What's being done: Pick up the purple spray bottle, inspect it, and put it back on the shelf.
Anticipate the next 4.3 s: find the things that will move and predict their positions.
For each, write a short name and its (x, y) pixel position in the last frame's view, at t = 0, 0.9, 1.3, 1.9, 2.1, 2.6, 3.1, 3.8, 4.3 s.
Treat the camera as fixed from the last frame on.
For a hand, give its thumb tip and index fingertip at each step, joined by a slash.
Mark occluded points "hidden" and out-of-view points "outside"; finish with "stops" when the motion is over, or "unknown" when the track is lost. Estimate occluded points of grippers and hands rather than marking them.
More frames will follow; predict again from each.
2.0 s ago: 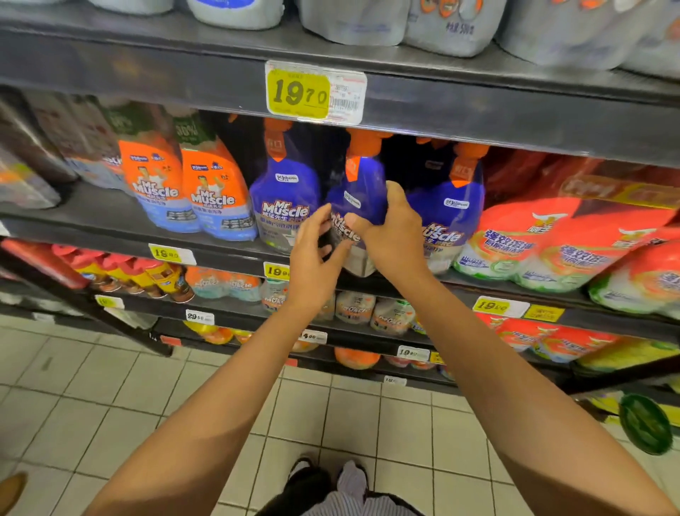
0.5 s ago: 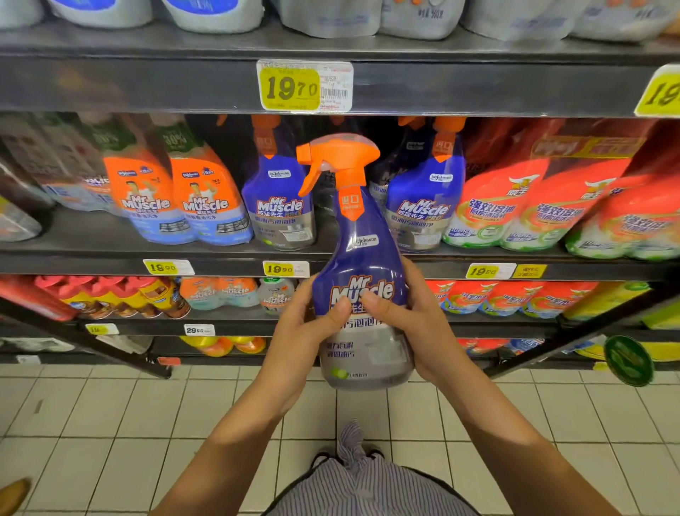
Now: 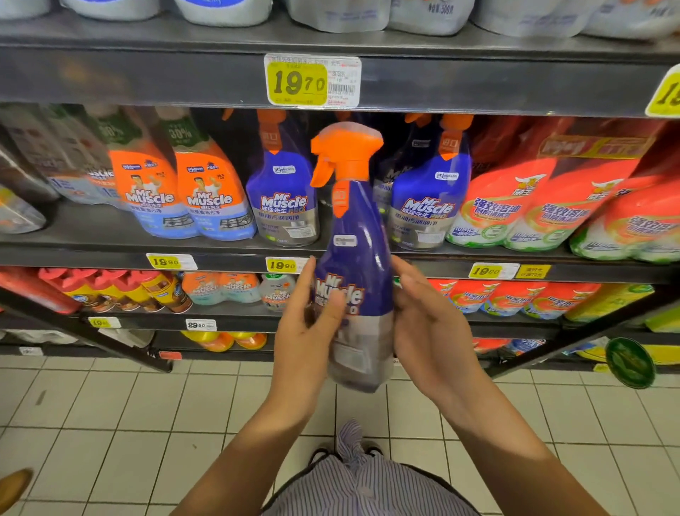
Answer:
purple Mr Muscle spray bottle: (355, 261) (352, 268) (345, 283) (369, 303) (370, 308) (365, 306) (343, 286) (342, 298) (347, 296)
left hand: (356, 294)/(319, 257) (345, 304)/(348, 280) (311, 255)/(327, 254) (339, 299)/(356, 215) (352, 308)/(367, 221) (370, 256)/(343, 249) (318, 266)/(327, 256) (330, 303)/(331, 272) (329, 302)/(329, 270)
right hand: (387, 285)/(367, 258) (370, 310)/(371, 277) (362, 336)/(370, 289) (358, 355)/(373, 286) (355, 350)/(364, 287) (348, 348)/(363, 290) (347, 320)/(345, 292) (352, 271)/(329, 281) (357, 278)/(335, 281)

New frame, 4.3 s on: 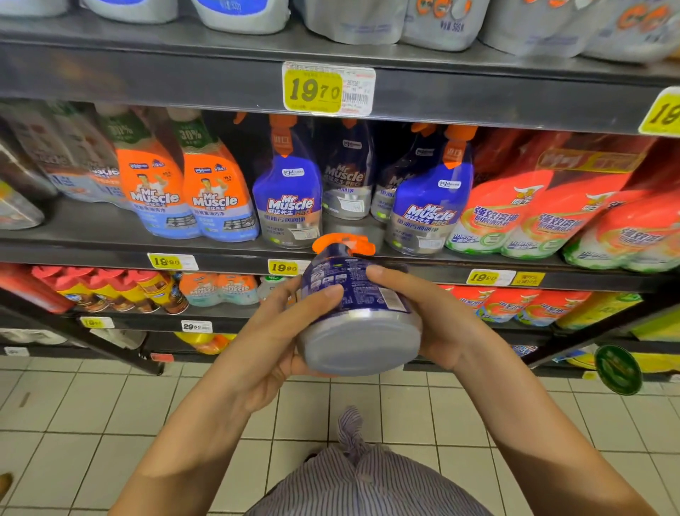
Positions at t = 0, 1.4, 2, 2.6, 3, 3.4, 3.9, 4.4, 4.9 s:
purple Mr Muscle spray bottle: (354, 298) (369, 254) (367, 206) (359, 195) stops
purple Mr Muscle spray bottle: (436, 195) (436, 195) (436, 195) (436, 195) (436, 195) (436, 193) (443, 211) (431, 280) (422, 309)
left hand: (341, 302)/(337, 272) (350, 313)/(349, 280) (343, 241)/(334, 217) (344, 231)/(323, 208) (336, 235)/(322, 217) (354, 257)/(353, 225) (383, 259)/(373, 230) (410, 355)/(404, 300) (402, 371)/(384, 313)
right hand: (366, 280)/(341, 283) (343, 283)/(377, 241) (355, 226)/(387, 197) (364, 214)/(396, 172) (364, 220)/(394, 184) (419, 218)/(476, 172) (426, 225)/(459, 202) (428, 294)/(441, 264) (451, 292)/(462, 220)

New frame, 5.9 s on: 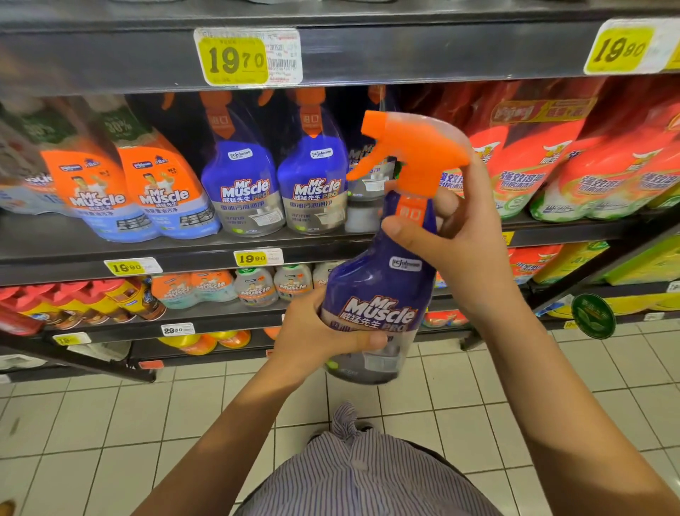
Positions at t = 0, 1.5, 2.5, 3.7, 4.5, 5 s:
purple Mr Muscle spray bottle: (391, 268) (419, 279) (406, 241) (356, 245) (385, 251) (391, 188)
left hand: (387, 341)/(373, 289) (392, 249)/(410, 264) (443, 367)/(403, 267) (339, 280)/(344, 254) (395, 274)/(380, 259) (384, 253)/(361, 194)
right hand: (382, 229)/(424, 153) (458, 234)/(423, 243) (402, 267)/(423, 212) (348, 301)/(385, 258) (372, 298)/(385, 261) (383, 225)/(414, 194)

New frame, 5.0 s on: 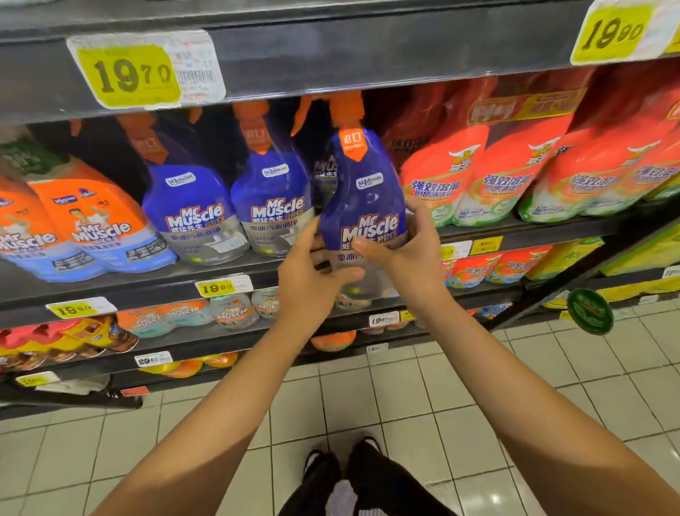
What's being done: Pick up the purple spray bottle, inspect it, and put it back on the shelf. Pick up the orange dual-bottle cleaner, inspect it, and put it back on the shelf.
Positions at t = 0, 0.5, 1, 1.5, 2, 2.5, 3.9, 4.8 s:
purple Mr Muscle spray bottle: (270, 185) (270, 185) (270, 185) (276, 184) (277, 183) (271, 180) (288, 184) (288, 184)
purple Mr Muscle spray bottle: (361, 204) (366, 182) (360, 181) (357, 180) (350, 172) (342, 172) (420, 182) (420, 182)
orange dual-bottle cleaner pack: (483, 162) (483, 162) (483, 162) (483, 162) (483, 162) (483, 162) (489, 177) (544, 283)
left hand: (360, 276)/(329, 212) (354, 247)/(317, 199) (329, 225)/(307, 190) (273, 221)/(232, 169) (247, 217)/(229, 178) (257, 228)/(237, 176) (439, 212)/(408, 189) (514, 299)/(490, 289)
right hand: (356, 246)/(389, 207) (352, 218)/(380, 192) (344, 218)/(383, 185) (347, 221)/(401, 150) (348, 208)/(393, 151) (345, 212)/(387, 157) (527, 175)/(542, 163) (583, 248)/(553, 234)

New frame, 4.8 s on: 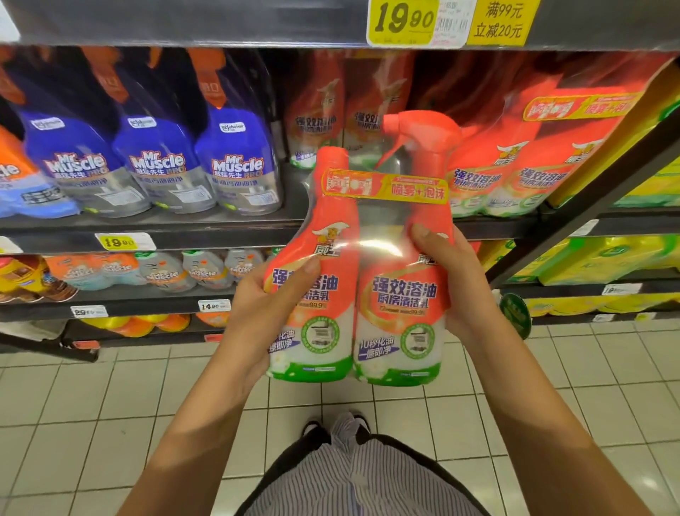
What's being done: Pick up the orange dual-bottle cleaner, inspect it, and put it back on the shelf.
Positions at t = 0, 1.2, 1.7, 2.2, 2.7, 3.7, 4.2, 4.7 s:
orange dual-bottle cleaner pack: (361, 261) (360, 263) (357, 278) (378, 263) (383, 271) (299, 251) (321, 258) (328, 246)
left hand: (317, 269)/(320, 262) (307, 267)/(304, 232) (317, 223)/(331, 200) (286, 285)/(313, 278) (311, 306)/(314, 278) (292, 324)/(314, 324) unknown
right hand: (410, 233)/(402, 220) (387, 271)/(403, 238) (380, 292)/(394, 254) (424, 244)/(422, 236) (432, 232)/(418, 231) (377, 247)/(388, 219) (390, 279)/(392, 257) (398, 306)/(401, 255)

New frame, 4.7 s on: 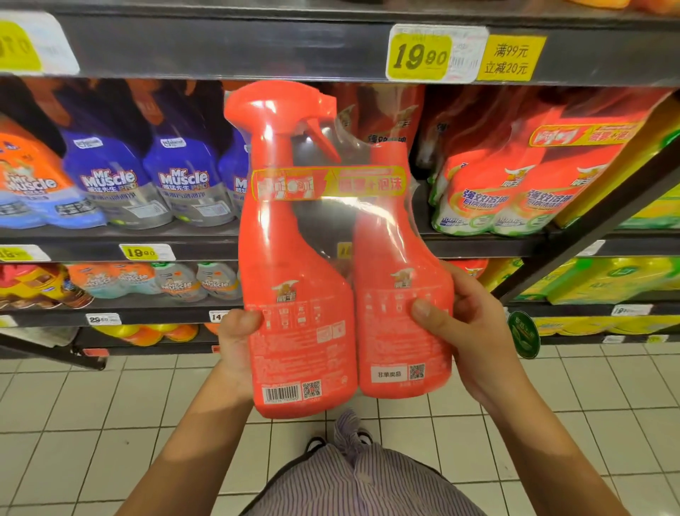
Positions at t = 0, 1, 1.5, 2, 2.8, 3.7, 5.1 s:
orange dual-bottle cleaner pack: (345, 261) (368, 278) (360, 285) (359, 298) (340, 282) (350, 251) (382, 227)
left hand: (289, 292)/(323, 286) (327, 326)/(337, 286) (313, 264)/(328, 284) (292, 274)/(314, 282) (302, 320)/(301, 283) (284, 305)/(298, 267) (346, 274)/(336, 242)
right hand: (412, 319)/(414, 271) (430, 332)/(429, 264) (425, 265)/(407, 249) (412, 249)/(403, 268) (389, 306)/(391, 262) (435, 313)/(406, 256) (411, 256)/(415, 237)

